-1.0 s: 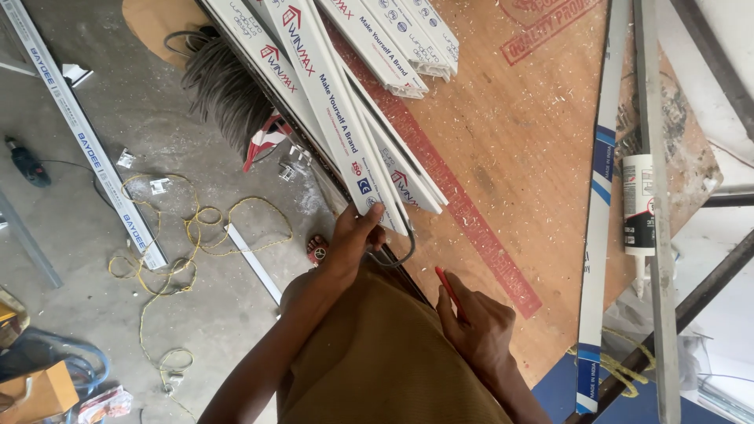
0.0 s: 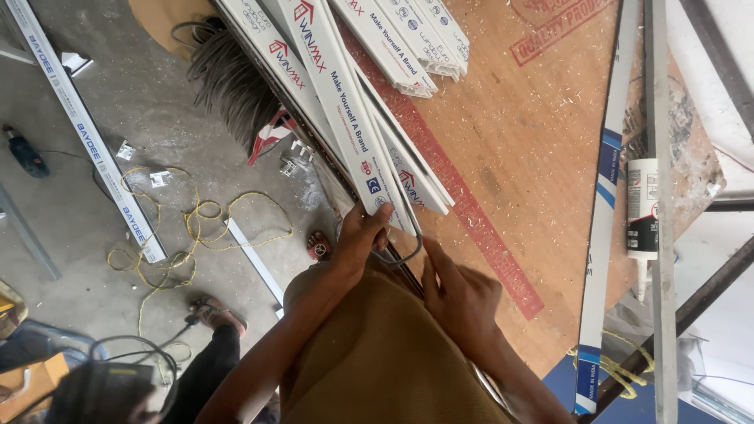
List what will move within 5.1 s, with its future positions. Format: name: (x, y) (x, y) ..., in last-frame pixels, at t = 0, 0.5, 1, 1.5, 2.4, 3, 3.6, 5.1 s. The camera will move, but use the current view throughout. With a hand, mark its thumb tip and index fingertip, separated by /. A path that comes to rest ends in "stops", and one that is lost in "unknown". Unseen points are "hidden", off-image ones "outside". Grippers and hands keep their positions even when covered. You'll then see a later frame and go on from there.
white WINMAX uPVC profile: (344, 104) (351, 105) (338, 96) (326, 57) (329, 73) (330, 75) (335, 82) (351, 110)
grey rubber gasket strip: (413, 253) (414, 263) (414, 266) (415, 269) (395, 270) (393, 273) (407, 277) hidden
left hand: (388, 207)/(388, 211) (389, 208)/(390, 210) (382, 207)/(385, 212) (384, 209)/(386, 213) (383, 220)/(385, 207) (386, 222)/(387, 215) (387, 220)/(391, 218) (405, 238)/(408, 246)
right hand: (428, 258)/(428, 238) (424, 262)/(422, 239) (385, 188)/(388, 158) (357, 107)/(355, 78) (376, 179)/(381, 136) (379, 206)/(383, 151) (374, 171)/(378, 122) (417, 189)/(416, 157)

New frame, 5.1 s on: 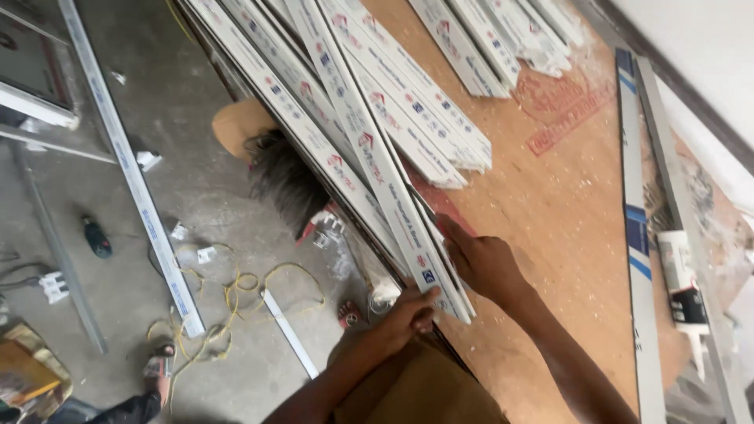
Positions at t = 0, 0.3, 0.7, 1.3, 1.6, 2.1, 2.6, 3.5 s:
white WINMAX uPVC profile: (379, 171) (369, 171) (382, 159) (439, 130) (433, 123) (436, 141) (422, 147) (442, 170)
red-handled knife: hidden (479, 266) (515, 200) stops
left hand: (437, 285)/(440, 293) (420, 265)/(425, 276) (402, 246)/(404, 264) (383, 257)/(382, 269) (388, 256)/(386, 267) (386, 254)/(387, 263) (384, 256)/(384, 264) (320, 283)/(326, 288)
right hand: (448, 239)/(444, 210) (479, 285)/(471, 269) (457, 245)/(464, 219) (497, 224)/(512, 192) (496, 221)/(511, 195) (505, 219)/(497, 211) (502, 228)/(500, 222) (405, 291)/(403, 286)

